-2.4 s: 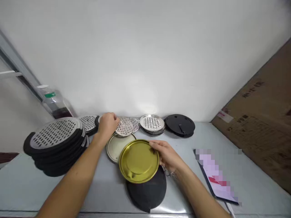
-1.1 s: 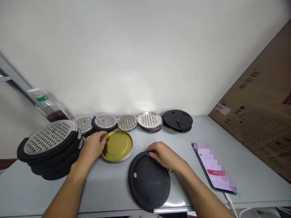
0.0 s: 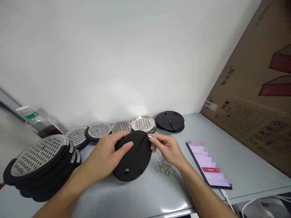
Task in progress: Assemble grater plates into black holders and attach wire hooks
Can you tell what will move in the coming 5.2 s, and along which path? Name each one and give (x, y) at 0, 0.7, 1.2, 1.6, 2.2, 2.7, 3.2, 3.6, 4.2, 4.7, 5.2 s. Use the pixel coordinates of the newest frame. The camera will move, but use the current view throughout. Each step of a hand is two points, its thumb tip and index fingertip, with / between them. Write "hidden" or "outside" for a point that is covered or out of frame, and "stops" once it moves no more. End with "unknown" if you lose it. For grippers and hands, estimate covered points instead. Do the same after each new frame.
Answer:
round black holder: (132, 156) (137, 182) (131, 187) (132, 183) (142, 180) (152, 188) (154, 186) (149, 183) (147, 181) (152, 181) (147, 181)
wire hook with ring: (151, 137) (144, 153) (143, 157) (139, 155) (134, 150) (138, 153) (141, 157) (140, 155) (139, 153) (141, 150) (139, 152)
left hand: (133, 144)/(136, 137) (140, 155)/(143, 157) (137, 158)/(143, 159) (138, 157)/(141, 158) (135, 152)/(137, 142) (135, 162)/(146, 155) (137, 160)/(144, 154) (136, 160)/(140, 157) (133, 158)/(140, 152) (136, 154)/(139, 151) (136, 153)/(140, 154)
right hand: (150, 138)/(146, 136) (147, 151)/(144, 152) (145, 156)/(143, 158) (144, 153)/(138, 154) (143, 151)/(141, 154) (146, 157)/(143, 161) (147, 156)/(145, 158) (145, 158)/(141, 156) (144, 158)/(141, 152) (149, 153)/(145, 147) (145, 154)/(142, 146)

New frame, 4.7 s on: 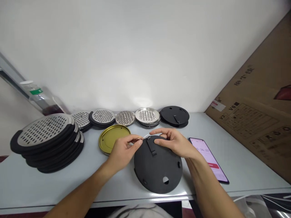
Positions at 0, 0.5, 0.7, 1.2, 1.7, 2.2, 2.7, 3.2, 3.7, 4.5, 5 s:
round black holder: (158, 164) (153, 165) (155, 166) (152, 164) (149, 165) (161, 129) (178, 111) stops
wire hook with ring: (145, 137) (143, 139) (144, 140) (143, 139) (145, 137) (128, 127) (140, 139) (140, 140) (143, 140) (147, 140) (145, 144)
left hand: (141, 141)/(144, 138) (140, 140)/(143, 141) (141, 140)/(143, 141) (140, 138)/(142, 137) (142, 137)/(145, 138) (125, 126)/(127, 127) (141, 141)/(144, 140) (142, 141)/(144, 141) (145, 142)/(145, 140) (147, 145)/(147, 141) (144, 140)/(145, 142)
right hand: (154, 140)/(150, 135) (149, 142)/(146, 134) (150, 143)/(145, 135) (150, 142)/(144, 131) (148, 145)/(142, 130) (172, 121)/(170, 117) (175, 114)/(171, 116) (170, 120)/(175, 114) (145, 140)/(143, 146) (147, 137)/(146, 137) (147, 139)/(147, 143)

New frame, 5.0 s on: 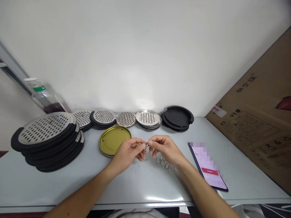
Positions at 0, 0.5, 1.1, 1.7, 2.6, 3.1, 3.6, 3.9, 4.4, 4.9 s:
wire hook with ring: (147, 147) (147, 148) (144, 140) (146, 143) (167, 151) hidden hidden hidden hidden hidden
round black holder: (45, 139) (45, 139) (45, 139) (45, 139) (45, 139) (85, 145) (123, 152) (145, 155) (143, 167) (139, 178)
slotted silver grater lid: (46, 127) (46, 127) (46, 127) (46, 127) (46, 127) (87, 135) (125, 143) (147, 147) (154, 151) (164, 132)
left hand: (146, 143)/(147, 145) (146, 144)/(144, 146) (143, 143)/(142, 144) (146, 148)/(150, 150) (134, 144)/(138, 139) unknown
right hand: (149, 142)/(148, 146) (148, 146)/(141, 142) (150, 143)/(144, 139) (151, 144)/(144, 138) (168, 150)/(177, 156) (162, 140)/(162, 142) (163, 131)/(159, 130) (156, 145)/(154, 129) (161, 142)/(155, 136) (169, 125)/(166, 120)

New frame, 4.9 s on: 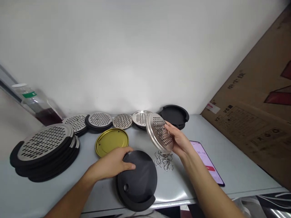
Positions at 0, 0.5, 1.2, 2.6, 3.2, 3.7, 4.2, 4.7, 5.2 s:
slotted silver grater lid: (160, 133) (147, 151) (154, 159) (149, 137) (145, 117) stops
flat perforated metal disc: hidden hidden hidden (114, 123) (125, 131) (142, 149) (139, 154) (122, 119) (123, 117)
silver metal tray: hidden (139, 152) (142, 164) (113, 125) (125, 132) (142, 151) (139, 154) (137, 163) (118, 153)
left hand: (136, 166)/(139, 155) (141, 167)/(136, 130) (135, 145)/(136, 128) (106, 126)/(106, 121) (117, 128)/(112, 118) (135, 142)/(137, 134) (133, 139)/(136, 139) (117, 111)/(118, 112) (120, 112)/(118, 112)
right hand: (164, 125)/(162, 120) (149, 136)/(144, 129) (158, 157)/(142, 129) (158, 129)/(155, 132) (150, 127)/(147, 128) (152, 134)/(148, 128) (148, 136)/(144, 131) (143, 142)/(139, 143) (131, 142)/(130, 146)

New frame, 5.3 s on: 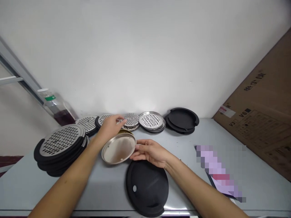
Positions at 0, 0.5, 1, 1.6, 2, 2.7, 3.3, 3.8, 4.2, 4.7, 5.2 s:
round black holder: (147, 187) (148, 186) (148, 192) (168, 160) (151, 132) (147, 164) (157, 186) (161, 176) (165, 189) (157, 177) (155, 176)
silver metal tray: (119, 149) (118, 137) (120, 142) stops
wire hook with ring: hidden hidden hidden hidden (167, 144) (159, 144) (153, 151) (147, 147) (142, 159) (148, 148) (148, 148)
left hand: (127, 120)/(125, 120) (128, 159)/(129, 143) (128, 155)/(125, 157) (154, 163)/(172, 163) (146, 126)/(143, 120) (144, 154)/(147, 143) (156, 156)/(156, 162) (150, 149)/(152, 142) (148, 160)/(160, 154) (142, 152)/(148, 148) (143, 153)/(148, 150)
right hand: (135, 146)/(133, 147) (150, 160)/(149, 157) (150, 169)/(145, 163) (157, 136)/(153, 140) (165, 134)/(159, 138) (161, 142)/(158, 141) (152, 148)/(148, 140) (156, 150)/(154, 154) (155, 159)/(156, 165) (153, 152)/(154, 158) (152, 152)/(154, 159)

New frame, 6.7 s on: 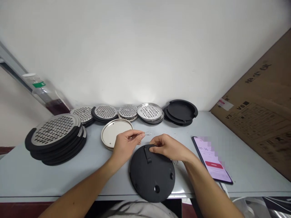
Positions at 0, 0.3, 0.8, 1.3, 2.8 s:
wire hook with ring: (147, 134) (146, 140) (143, 143) (143, 138) (145, 136)
right hand: (151, 151)/(153, 153) (148, 143)/(145, 136) (147, 145)/(144, 143) (148, 138)/(148, 136) (150, 135)/(145, 132)

